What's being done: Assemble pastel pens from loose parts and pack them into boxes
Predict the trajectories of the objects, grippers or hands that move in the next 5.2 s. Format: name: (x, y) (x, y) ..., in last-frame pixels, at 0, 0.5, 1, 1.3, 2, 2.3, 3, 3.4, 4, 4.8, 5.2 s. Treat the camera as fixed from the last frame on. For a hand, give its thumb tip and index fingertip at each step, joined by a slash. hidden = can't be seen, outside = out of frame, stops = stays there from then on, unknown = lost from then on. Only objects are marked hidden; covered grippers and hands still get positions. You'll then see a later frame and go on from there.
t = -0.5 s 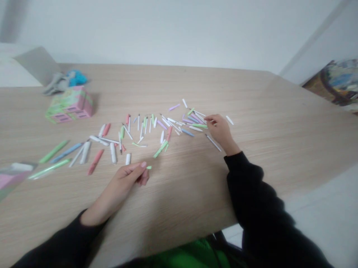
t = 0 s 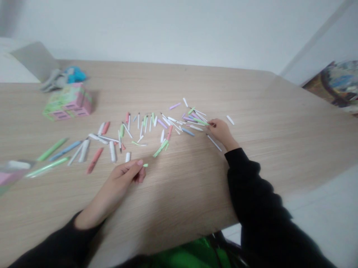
green pen barrel: (200, 123) (175, 160) (167, 160) (167, 160) (167, 160) (167, 160) (167, 160) (167, 160) (172, 161) (155, 149) (169, 149)
small green pen push button: (145, 165) (139, 162) (132, 154) (130, 152) (129, 155) (128, 159) (135, 158) (137, 160) hidden hidden hidden
left hand: (144, 161)/(140, 180) (137, 158)/(135, 178) (129, 152)/(126, 167) (126, 151)/(124, 167) (131, 159)/(135, 157) (131, 154)/(127, 157) (134, 156)/(136, 164) (140, 159)/(142, 170) (160, 165)/(166, 157) (156, 141)/(150, 148) (165, 149)/(166, 154)
right hand: (207, 127)/(205, 125) (189, 162)/(186, 161) (151, 141)/(149, 144) (147, 143)/(146, 146) (142, 158)/(131, 156) (147, 159)/(140, 157) (147, 160)/(141, 160) (148, 162)/(140, 161) (177, 145)/(171, 141) (182, 142)/(183, 138) (176, 142)/(180, 140)

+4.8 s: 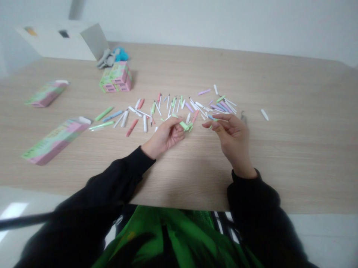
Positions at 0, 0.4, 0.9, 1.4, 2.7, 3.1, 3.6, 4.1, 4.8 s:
green pen barrel: (184, 126) (197, 127) (197, 133) (198, 133) (192, 130) (174, 127) (173, 125) (174, 125) (178, 129)
white ink refill: hidden hidden hidden hidden hidden hidden hidden (187, 90) (202, 98)
left hand: (185, 119)/(180, 124) (193, 128)/(192, 132) (195, 133)/(200, 137) (196, 136)/(201, 138) (194, 131)/(198, 133) (178, 133)/(180, 131) (177, 133)/(178, 132) (177, 132)/(180, 132) (180, 135)/(182, 138)
right hand: (212, 122)/(213, 119) (207, 120)/(211, 119) (210, 115)/(213, 115) (212, 116)/(218, 111) (210, 120)/(207, 116) (224, 119)/(220, 119) (204, 109)/(204, 111) (192, 98)/(191, 94) (193, 104)/(193, 105)

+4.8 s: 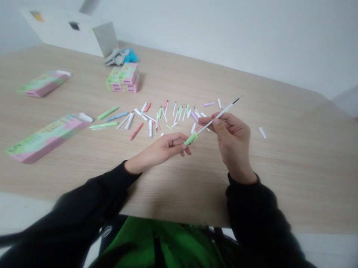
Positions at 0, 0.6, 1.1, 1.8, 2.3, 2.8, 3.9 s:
green pen barrel: (190, 140) (175, 132) (163, 128) (170, 136) (171, 138) (168, 134) (154, 120)
white ink refill: (219, 115) (186, 121) (172, 116) (181, 128) (181, 130) (179, 126) (161, 109)
left hand: (191, 147)/(191, 149) (176, 137)/(178, 139) (162, 132)/(161, 142) (170, 139)/(168, 148) (171, 141)/(168, 150) (169, 137)/(166, 148) (155, 123)/(155, 132)
right hand: (211, 119)/(208, 120) (192, 125)/(185, 119) (183, 125)/(180, 128) (193, 116)/(192, 117) (196, 117)/(193, 120) (200, 125)/(195, 121) (186, 106)/(190, 107)

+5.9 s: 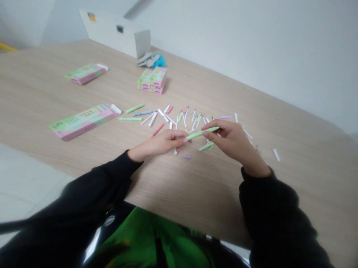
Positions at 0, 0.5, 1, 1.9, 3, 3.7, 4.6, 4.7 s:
green pen barrel: (192, 137) (196, 146) (201, 147) (199, 148) (194, 151) (202, 148) (185, 123) (180, 120)
green tapered pen front section: (209, 130) (214, 142) (215, 146) (213, 147) (211, 148) (217, 147) (221, 117) (222, 112)
pink and green pen box: (84, 122) (84, 122) (84, 122) (84, 122) (84, 122) (84, 122) (115, 118) (129, 124)
left hand: (189, 141)/(186, 147) (194, 150)/(192, 156) (198, 147)/(196, 156) (199, 150)/(194, 154) (197, 144)/(187, 161) (199, 150)/(195, 159) (119, 134)/(110, 113) (129, 144)/(124, 118)
right hand: (203, 133)/(202, 131) (203, 145)/(206, 143) (203, 148)/(206, 145) (203, 147)/(204, 148) (202, 148)/(203, 149) (206, 146)/(208, 148) (203, 119)/(203, 119) (202, 115)/(201, 114)

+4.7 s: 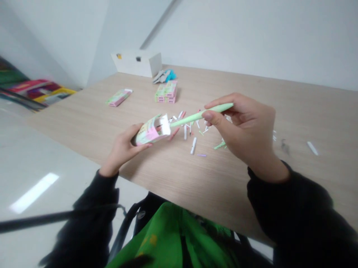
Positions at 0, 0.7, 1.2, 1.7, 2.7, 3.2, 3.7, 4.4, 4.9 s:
green pen barrel: (187, 120) (193, 149) hidden hidden hidden hidden hidden hidden hidden
green tapered pen front section: (219, 109) (214, 135) hidden hidden hidden hidden hidden hidden hidden
pink and green pen box: (151, 130) (184, 156) (185, 160) (181, 163) (186, 171) (187, 179) stops
left hand: (152, 146)/(147, 126) (181, 168)/(176, 141) (183, 172)/(179, 144) (181, 174)/(174, 146) (185, 178)/(178, 152) (184, 189)/(179, 158) (181, 180)/(178, 159) unknown
right hand: (203, 113)/(203, 113) (194, 146)/(194, 156) (191, 153)/(193, 157) (194, 170)/(194, 175) (195, 172)/(191, 176) (213, 182)/(185, 184) (209, 184)/(190, 176) (207, 185)/(187, 178) (207, 185)/(191, 174)

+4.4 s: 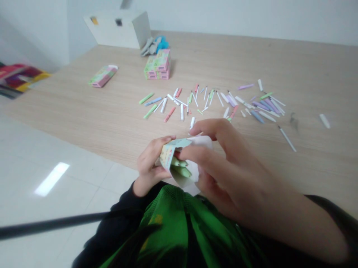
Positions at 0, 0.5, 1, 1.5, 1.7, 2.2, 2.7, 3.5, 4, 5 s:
pink and green pen box: (178, 160) (178, 160) (182, 157) (195, 150) (202, 151) (200, 149) (201, 152) (198, 153) (197, 158) (199, 150)
right hand: (205, 167)/(181, 161) (206, 167)/(186, 156) (211, 167)/(192, 167) (202, 159)/(199, 139) (206, 152)/(214, 132) (209, 154)/(201, 155) (211, 154)/(214, 126) (203, 149)/(188, 142) (202, 164)/(188, 153) (203, 149)/(202, 131)

